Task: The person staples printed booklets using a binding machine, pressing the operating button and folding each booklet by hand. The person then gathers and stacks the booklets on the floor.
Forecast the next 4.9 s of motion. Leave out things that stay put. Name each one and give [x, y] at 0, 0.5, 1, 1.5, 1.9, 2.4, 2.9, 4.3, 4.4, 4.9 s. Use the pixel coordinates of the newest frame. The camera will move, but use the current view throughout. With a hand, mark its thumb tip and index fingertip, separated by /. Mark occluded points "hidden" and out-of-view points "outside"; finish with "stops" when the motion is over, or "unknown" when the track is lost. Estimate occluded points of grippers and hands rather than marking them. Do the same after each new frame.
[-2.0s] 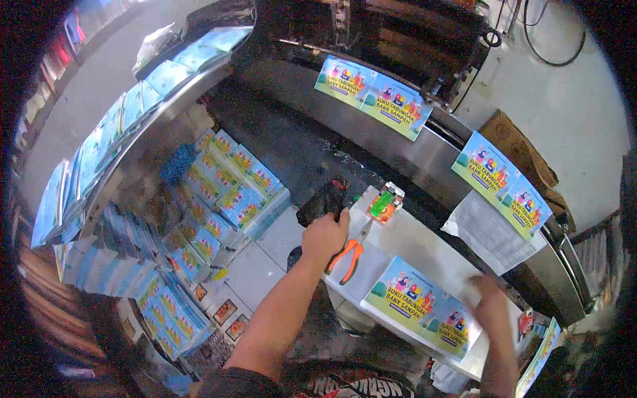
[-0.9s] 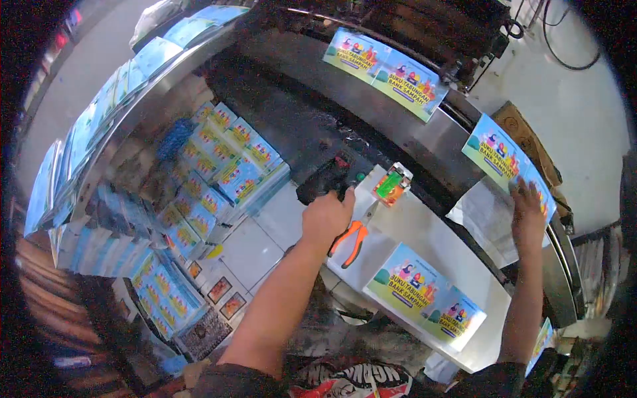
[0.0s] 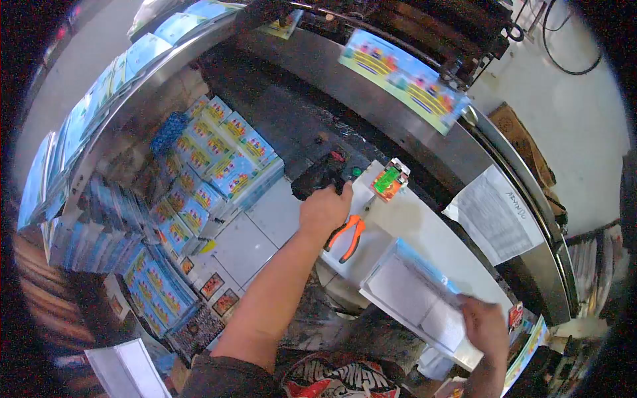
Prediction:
colorful printed booklet: [426, 284] [508, 158] [377, 65] [377, 65] [377, 65] [377, 65] hidden hidden hidden hidden
colorful printed booklet: hidden [425, 293] [422, 295] [452, 276] [508, 144] [500, 164] [500, 164] [500, 164] hidden hidden
colorful printed booklet: hidden hidden hidden hidden [421, 293] [422, 287] [422, 286] [376, 68] stops
colorful printed booklet: hidden hidden hidden hidden hidden hidden hidden [425, 275] [449, 268] [498, 160]
right hand: [466, 312]/[461, 301] [525, 194]/[522, 173] [423, 332]/[442, 294] [507, 287]/[512, 266] [526, 172]/[529, 151] [447, 306]/[459, 276] [428, 324]/[443, 288] [448, 312]/[449, 294] [484, 286]/[484, 278] [505, 205]/[499, 192]

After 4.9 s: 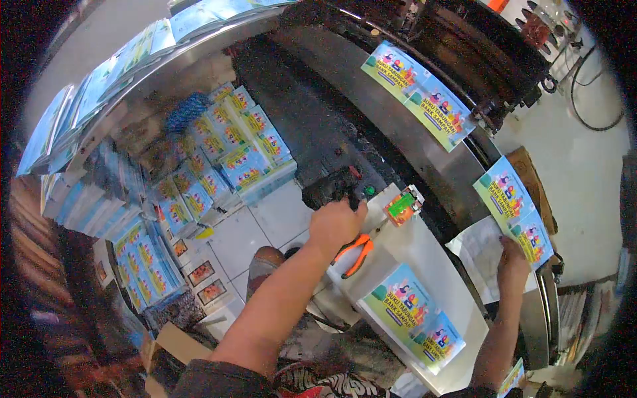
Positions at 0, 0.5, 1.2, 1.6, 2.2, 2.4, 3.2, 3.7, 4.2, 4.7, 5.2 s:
colorful printed booklet: [414, 318] [414, 315] [568, 179] [420, 95] [420, 95] [420, 95] [420, 95] [420, 95] hidden hidden hidden
colorful printed booklet: hidden hidden [413, 316] [413, 316] [423, 304] [482, 272] [429, 104] stops
colorful printed booklet: hidden hidden hidden hidden hidden [412, 315] [412, 311] [440, 299] [531, 190] [423, 97] [423, 97]
right hand: [509, 252]/[506, 238] [412, 354]/[433, 323] [558, 241]/[568, 219] [445, 319]/[459, 299] [448, 334]/[450, 318] [520, 298]/[521, 286] [414, 346]/[431, 319] [470, 324]/[471, 308] [537, 232]/[537, 213] [413, 345]/[430, 320] [422, 345]/[431, 324]

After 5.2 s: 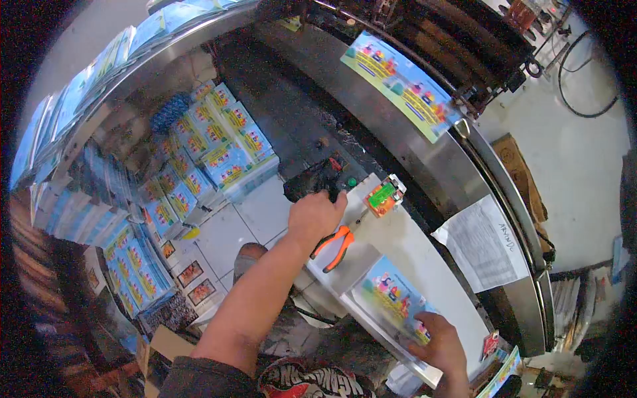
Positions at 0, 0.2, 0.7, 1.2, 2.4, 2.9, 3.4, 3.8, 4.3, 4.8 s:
colorful printed booklet: [398, 306] [429, 301] [499, 200] [499, 200] [499, 200] hidden hidden hidden hidden hidden
colorful printed booklet: hidden hidden [401, 310] [399, 304] [398, 79] [398, 79] [398, 79] [398, 79] hidden hidden
colorful printed booklet: hidden hidden hidden hidden [398, 307] [431, 296] [496, 196] [405, 95] stops
colorful printed booklet: hidden hidden hidden hidden hidden [394, 310] [394, 310] [402, 305] [409, 292] [413, 294]
right hand: [410, 342]/[419, 319] [476, 312]/[476, 305] [482, 251]/[483, 240] [399, 342]/[411, 315] [395, 342]/[415, 311] [477, 307]/[477, 296] [497, 231]/[497, 213] [398, 340]/[415, 311] [447, 321]/[447, 308] [419, 336]/[419, 316]

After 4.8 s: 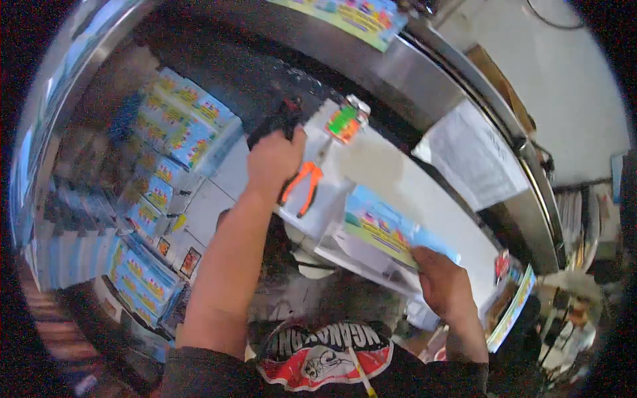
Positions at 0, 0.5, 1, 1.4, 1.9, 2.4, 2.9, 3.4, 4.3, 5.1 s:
colorful printed booklet: [398, 231] [395, 259] [445, 217] [486, 108] [486, 108] [486, 108] [486, 108] [486, 108] hidden hidden
colorful printed booklet: hidden hidden [404, 248] [404, 248] [404, 242] [405, 240] [537, 70] outside stops
colorful printed booklet: hidden hidden hidden hidden hidden hidden [402, 244] [400, 243] [505, 87] outside
left hand: [300, 130]/[283, 144] [300, 131]/[281, 141] [304, 131]/[283, 139] [303, 131]/[283, 143] [307, 131]/[288, 145] [306, 130]/[285, 143] [305, 132]/[288, 147] [310, 132]/[294, 147] [304, 146]/[291, 148] [282, 143]/[272, 132]
right hand: [421, 275]/[416, 252] [394, 294]/[410, 265] [504, 232]/[502, 224] [492, 159]/[492, 138] [403, 294]/[419, 261] [421, 284]/[431, 250] [546, 146]/[552, 119] [408, 285]/[422, 250] [507, 131]/[509, 114] [403, 284]/[421, 247]

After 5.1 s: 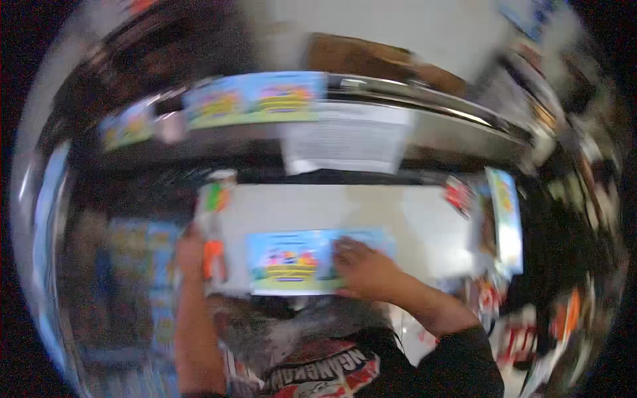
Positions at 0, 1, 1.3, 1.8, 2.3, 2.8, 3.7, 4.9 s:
colorful printed booklet: [320, 262] [296, 139] [220, 57] [119, 142] [119, 142] [119, 142] [119, 142] hidden
colorful printed booklet: hidden [300, 252] [300, 252] [293, 254] [285, 230] [272, 86] [166, 111] [166, 111]
colorful printed booklet: hidden hidden hidden hidden hidden [294, 252] [267, 234] [148, 118]
left hand: [204, 238]/[193, 234] [186, 218]/[190, 233] stops
right hand: [340, 293]/[336, 253] [431, 111]/[425, 93] [352, 56]/[329, 39] [334, 281]/[322, 243] [361, 204]/[356, 197] [327, 98]/[315, 88] [339, 219]/[332, 212] [331, 276]/[317, 243]

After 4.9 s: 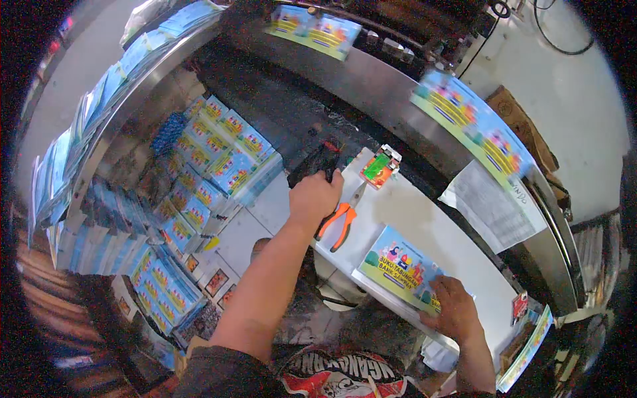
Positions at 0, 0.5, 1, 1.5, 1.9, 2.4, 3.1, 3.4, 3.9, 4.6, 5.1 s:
colorful printed booklet: [414, 276] [551, 156] [371, 56] [371, 56] [371, 56] [371, 56] [371, 56] hidden hidden hidden hidden
colorful printed booklet: hidden [416, 278] [416, 278] [413, 277] [423, 267] [514, 131] [369, 57] stops
colorful printed booklet: hidden hidden hidden hidden hidden [415, 280] [411, 277] [412, 278] [412, 282] [445, 257] [501, 140]
right hand: [424, 316]/[436, 284] [579, 213]/[586, 189] [480, 241]/[479, 229] [420, 313]/[434, 278] [429, 307]/[434, 283] [536, 178]/[531, 153] [414, 317]/[429, 279] [409, 327]/[424, 290] [410, 322]/[423, 297] [492, 268]/[491, 250] [506, 187]/[501, 171]

